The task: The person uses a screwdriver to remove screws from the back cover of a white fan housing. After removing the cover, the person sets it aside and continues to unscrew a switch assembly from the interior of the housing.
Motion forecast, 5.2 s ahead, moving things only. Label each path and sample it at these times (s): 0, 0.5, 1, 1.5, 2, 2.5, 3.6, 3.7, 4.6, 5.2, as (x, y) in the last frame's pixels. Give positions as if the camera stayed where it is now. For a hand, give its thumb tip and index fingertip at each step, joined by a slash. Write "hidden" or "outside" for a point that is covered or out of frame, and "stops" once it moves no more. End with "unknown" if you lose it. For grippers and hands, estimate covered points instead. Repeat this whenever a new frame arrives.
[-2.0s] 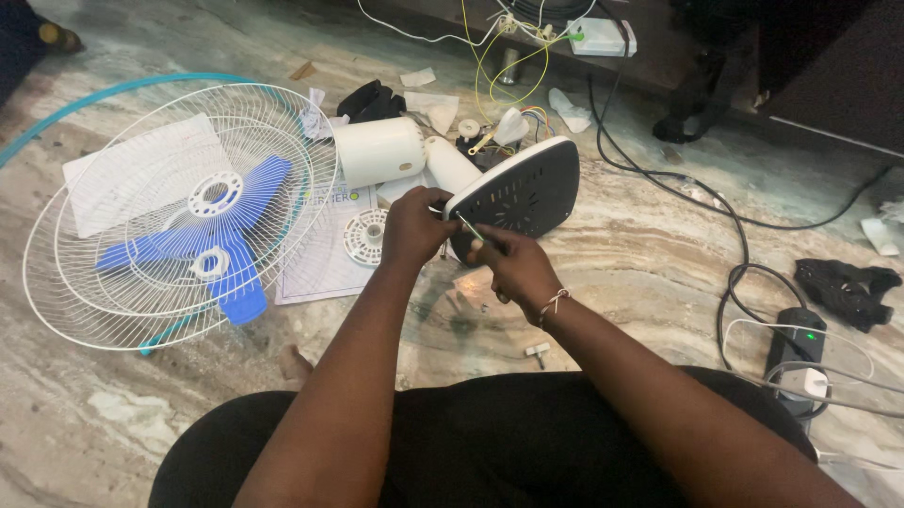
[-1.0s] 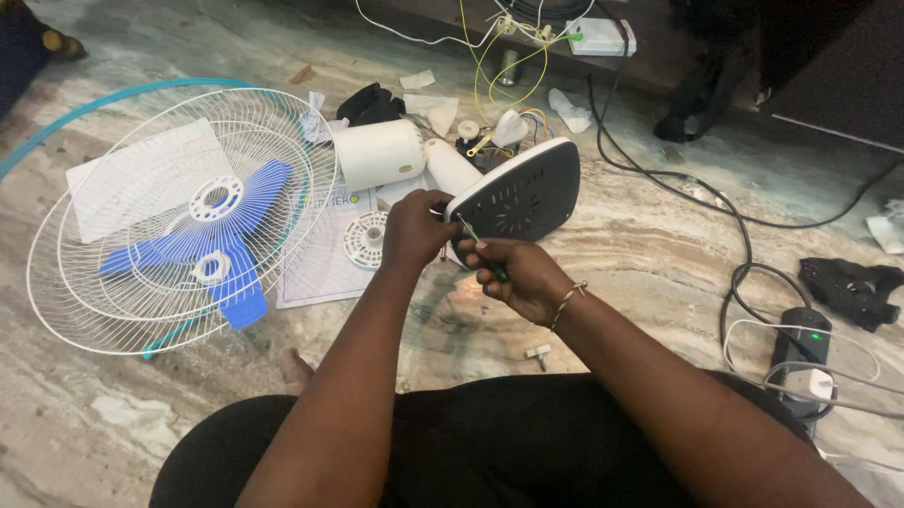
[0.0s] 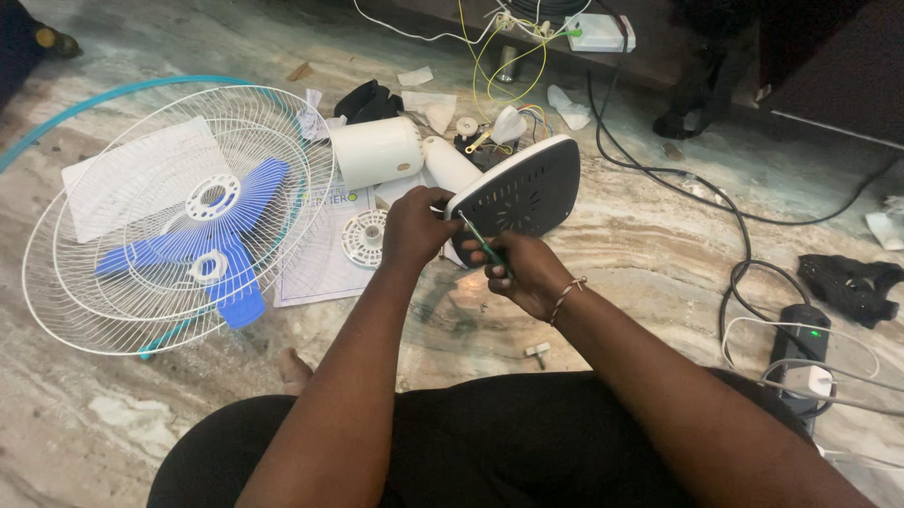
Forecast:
green-handled screwdriver: (486, 247) (485, 248) (489, 243) (492, 239) (499, 237) (502, 236) (521, 218) (520, 220) (507, 258) (495, 282)
left hand: (461, 226)/(453, 202) (460, 226)/(454, 201) (463, 226)/(456, 203) (467, 221)/(453, 191) (463, 221)/(469, 193) (472, 211)/(458, 203) (496, 224)/(489, 213) (493, 221)/(488, 213) (453, 195)/(441, 226) (446, 218)/(438, 224)
right hand: (494, 237)/(467, 245) (491, 238)/(465, 248) (475, 243)/(473, 238) (480, 243)/(476, 241) (493, 237)/(484, 239) (495, 236)/(485, 235) (510, 211)/(506, 219) (504, 212)/(501, 223) (489, 278)/(494, 273) (495, 310)/(499, 299)

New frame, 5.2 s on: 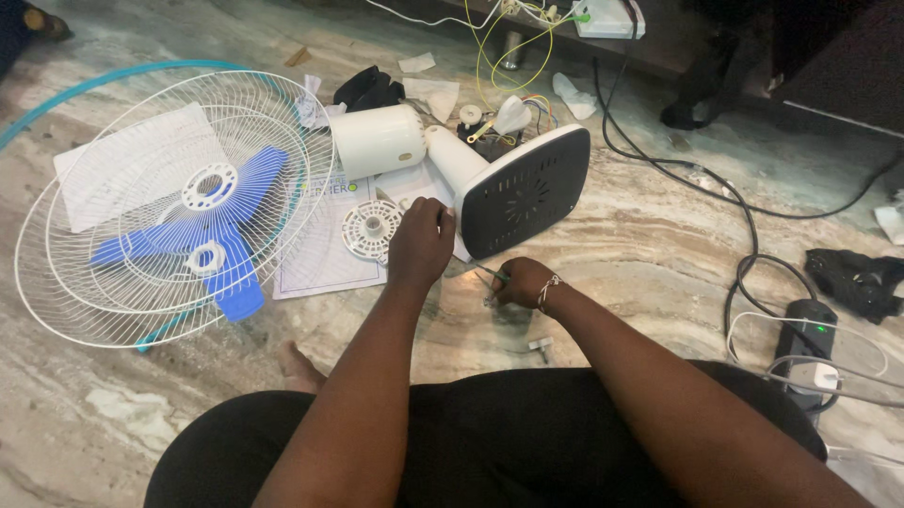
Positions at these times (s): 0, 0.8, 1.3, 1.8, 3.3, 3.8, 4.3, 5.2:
white fan housing with black vented base cover: (518, 188) (517, 188) (517, 194) (502, 169) (450, 147) (451, 147) (450, 147) (460, 149)
green-handled screwdriver: (499, 275) (568, 235) (596, 214) (576, 212) (526, 239) (516, 242) (514, 242) (518, 253)
left hand: (451, 210)/(442, 217) (478, 233)/(457, 217) (468, 217)/(450, 198) (426, 177)/(424, 177) (478, 208)/(454, 194) stops
right hand: (498, 304)/(502, 292) (568, 264)/(560, 259) (576, 220)/(573, 206) (553, 204)/(547, 207) (525, 228)/(516, 232) (521, 238)/(503, 242) stops

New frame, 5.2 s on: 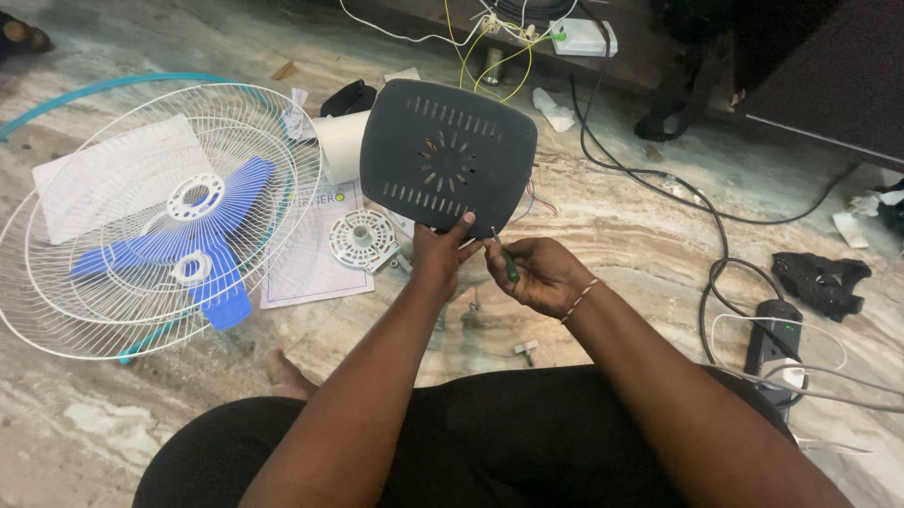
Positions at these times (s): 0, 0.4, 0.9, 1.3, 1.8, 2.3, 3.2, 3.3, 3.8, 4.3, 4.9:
green-handled screwdriver: (506, 258) (508, 257) (506, 248) (511, 230) (538, 200) (528, 208) (520, 214) (523, 216) (518, 205) (511, 210) (505, 219)
right hand: (507, 244)/(490, 246) (507, 241)/(496, 247) (514, 244)/(488, 244) (506, 239)/(513, 228) (527, 207)/(532, 192) (515, 218)/(520, 205) (504, 221)/(514, 208) (503, 208)/(514, 201) (509, 213)/(513, 177) (508, 218)/(503, 199) (495, 227)/(494, 204)

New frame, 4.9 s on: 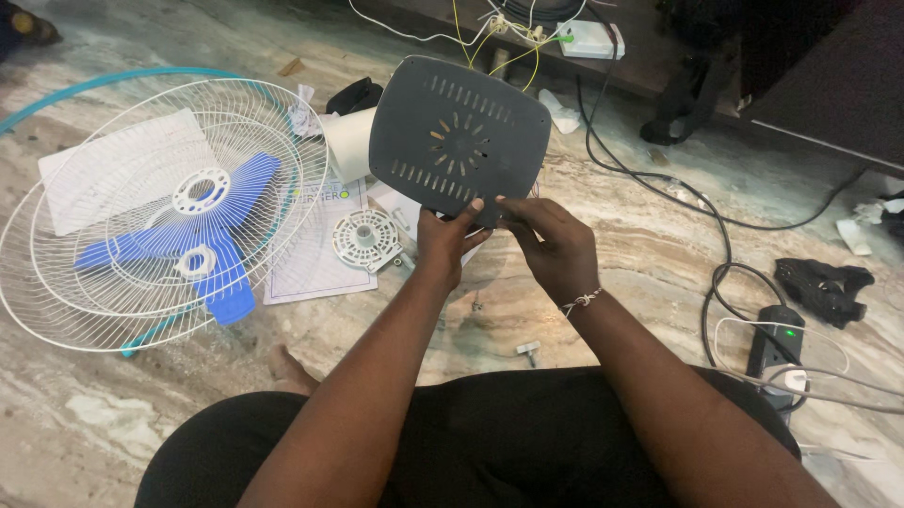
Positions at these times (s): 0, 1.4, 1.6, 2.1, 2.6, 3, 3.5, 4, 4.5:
green-handled screwdriver: (514, 216) (509, 220) (512, 216) (511, 219) (511, 213) (511, 214) (523, 201) (534, 195) (530, 195)
right hand: (504, 224)/(503, 201) (499, 234)/(501, 217) (504, 223)/(502, 203) (506, 229)/(498, 210) (504, 222)/(502, 197) (500, 228)/(499, 206) (521, 212)/(519, 183) (533, 202)/(548, 163) (532, 198)/(534, 176)

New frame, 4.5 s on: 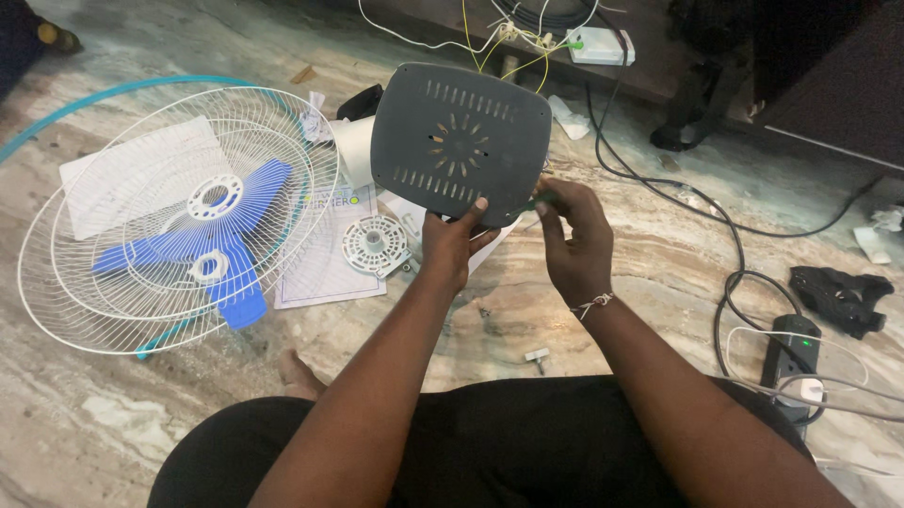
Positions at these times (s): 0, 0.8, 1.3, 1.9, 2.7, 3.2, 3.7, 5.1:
green-handled screwdriver: (538, 200) (526, 221) (529, 223) (528, 222) (524, 224) (526, 224) (535, 222) (532, 252)
right hand: (540, 204)/(542, 182) (506, 224)/(523, 224) (506, 229)/(525, 226) (510, 228)/(520, 223) (509, 230)/(520, 223) (513, 233)/(519, 223) (511, 217)/(516, 213) (517, 264)/(513, 263)

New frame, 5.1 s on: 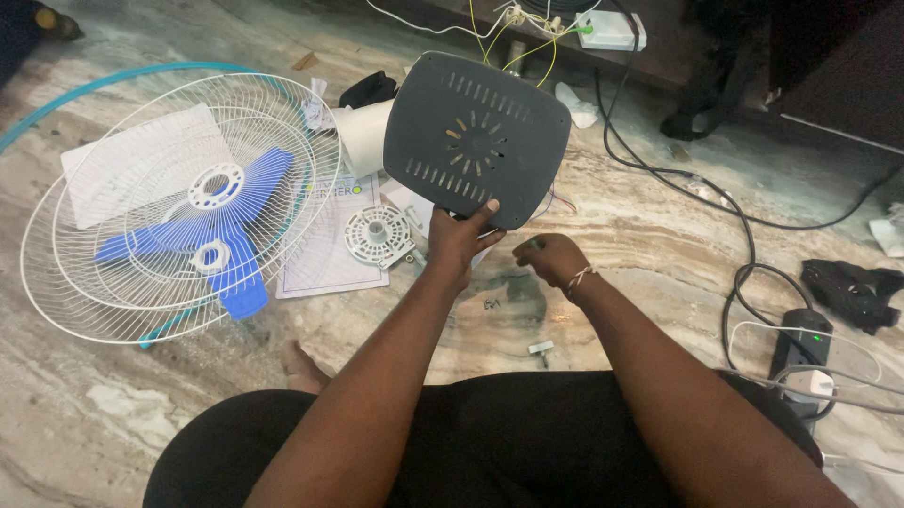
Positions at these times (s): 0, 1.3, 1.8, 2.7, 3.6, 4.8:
white fan housing with black vented base cover: (476, 141) (479, 166) (480, 171) (484, 205) (473, 209) (482, 209)
green-handled screwdriver: (538, 244) (562, 212) (562, 213) (563, 225) (579, 187) (606, 163)
left hand: (494, 206)/(468, 193) (443, 195)/(390, 176) (445, 199)/(391, 180) (445, 205)/(401, 192) (446, 200)/(397, 173) (455, 211)/(458, 165)
right hand: (523, 256)/(519, 255) (541, 206)/(559, 181) (543, 210)/(564, 192) (536, 227)/(557, 222) (572, 177)/(562, 176) (620, 144)/(614, 141)

